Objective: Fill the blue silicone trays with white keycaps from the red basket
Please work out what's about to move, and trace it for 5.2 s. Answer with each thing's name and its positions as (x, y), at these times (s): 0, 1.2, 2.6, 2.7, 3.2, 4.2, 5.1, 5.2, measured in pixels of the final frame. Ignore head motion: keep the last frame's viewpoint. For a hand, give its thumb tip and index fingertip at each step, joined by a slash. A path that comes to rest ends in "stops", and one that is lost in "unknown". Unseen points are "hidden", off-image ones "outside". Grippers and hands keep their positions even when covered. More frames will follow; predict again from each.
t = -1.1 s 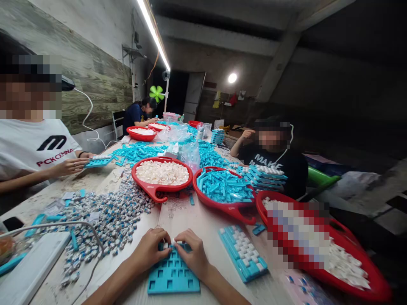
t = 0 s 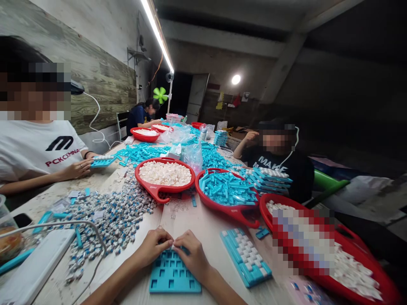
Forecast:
left hand: (173, 240)/(174, 245) (168, 251)/(171, 246) (167, 248)/(172, 241) (166, 248)/(172, 241) (165, 251)/(173, 234) (171, 256)/(173, 236) (168, 256)/(169, 237) (168, 255)/(169, 237)
right hand: (175, 247)/(174, 249) (174, 248)/(170, 244) (179, 243)/(175, 240) (176, 244)/(172, 242) (174, 245)/(173, 247) (173, 258)/(173, 246) stops

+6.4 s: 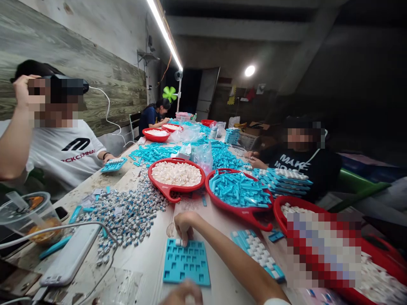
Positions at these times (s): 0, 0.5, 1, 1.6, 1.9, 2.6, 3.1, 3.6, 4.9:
white keycap: hidden hidden hidden hidden hidden hidden hidden (184, 236) (191, 229)
left hand: (169, 245)/(160, 245) (182, 246)/(184, 241) (181, 242)/(181, 246) (177, 249)/(184, 246) (181, 245)/(183, 242) (180, 227)/(184, 227) (167, 205)/(171, 204) unknown
right hand: (186, 253)/(185, 240) (183, 250)/(183, 240) (184, 242)/(181, 242) (178, 250)/(181, 239) (184, 250)/(182, 240) (187, 179)/(186, 177) (189, 183)/(189, 182) (186, 238)/(182, 236) (192, 231)/(191, 226)

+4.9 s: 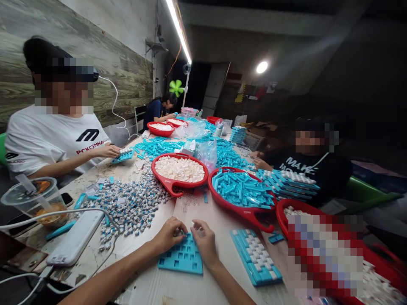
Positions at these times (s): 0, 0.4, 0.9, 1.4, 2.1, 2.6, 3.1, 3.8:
white keycap: (192, 225) (191, 224) (192, 225) (186, 228) stops
left hand: (183, 235)/(187, 231) (183, 234)/(186, 232) (183, 234)/(185, 232) (179, 228)/(178, 228) (179, 229)/(178, 229) (183, 233)/(184, 230) stops
right hand: (193, 226)/(192, 222) (193, 226)/(192, 222) (193, 228)/(190, 222) (191, 232)/(185, 229) (190, 233)/(185, 227) (191, 234)/(189, 231) stops

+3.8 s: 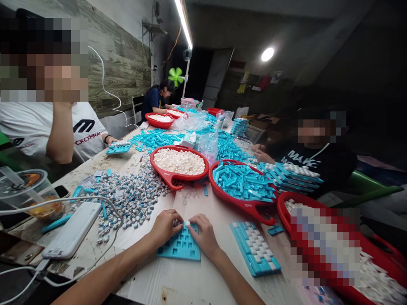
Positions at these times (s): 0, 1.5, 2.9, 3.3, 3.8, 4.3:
blue silicone tray with square slots: (180, 241) (180, 241) (179, 249) (177, 244) (186, 231) (185, 231)
left hand: (181, 225)/(183, 223) (185, 225)/(184, 226) (186, 227)/(187, 227) (179, 225)/(182, 223) (182, 229)/(181, 206) (185, 235)/(179, 223)
right hand: (190, 225)/(189, 224) (186, 230)/(183, 230) (188, 232)/(183, 230) (187, 225)/(190, 216) (186, 229)/(191, 224) (183, 232)/(188, 226)

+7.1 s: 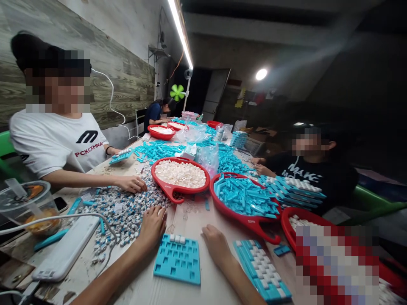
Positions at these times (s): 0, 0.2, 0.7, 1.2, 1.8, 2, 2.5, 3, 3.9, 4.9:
left hand: (162, 218)/(166, 209) (163, 215)/(169, 211) (168, 214)/(171, 214) (185, 238)/(189, 240) (186, 240)/(186, 240) (186, 240)/(187, 240) (187, 240)/(189, 241) (186, 241)/(188, 242) (188, 239)/(186, 240) (182, 260)/(186, 243)
right hand: (204, 232)/(200, 238) (209, 243)/(201, 243) (205, 246)/(199, 245) (206, 251)/(198, 246) (204, 254)/(199, 249) (205, 251)/(200, 246) (206, 243)/(203, 242) (207, 243)/(203, 242) (191, 244)/(190, 245) (199, 241)/(198, 238)

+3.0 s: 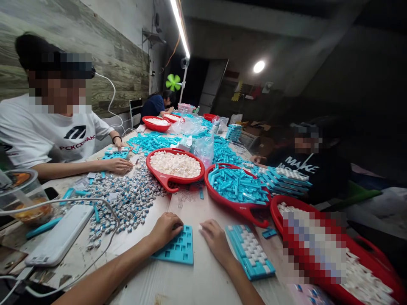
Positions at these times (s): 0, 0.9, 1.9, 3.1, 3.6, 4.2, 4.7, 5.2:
left hand: (182, 226)/(183, 227) (183, 224)/(182, 226) (178, 243)/(182, 228) (180, 239)/(181, 225) (181, 238)/(181, 224) (180, 238)/(185, 226) (182, 239)/(188, 227) (186, 243)/(192, 221)
right hand: (202, 228)/(199, 227) (187, 229)/(185, 230) (194, 226)/(193, 224) (184, 224)/(182, 225) (181, 228)/(178, 224) (182, 230)/(185, 224) (184, 232)/(184, 225) (192, 175)/(189, 178)

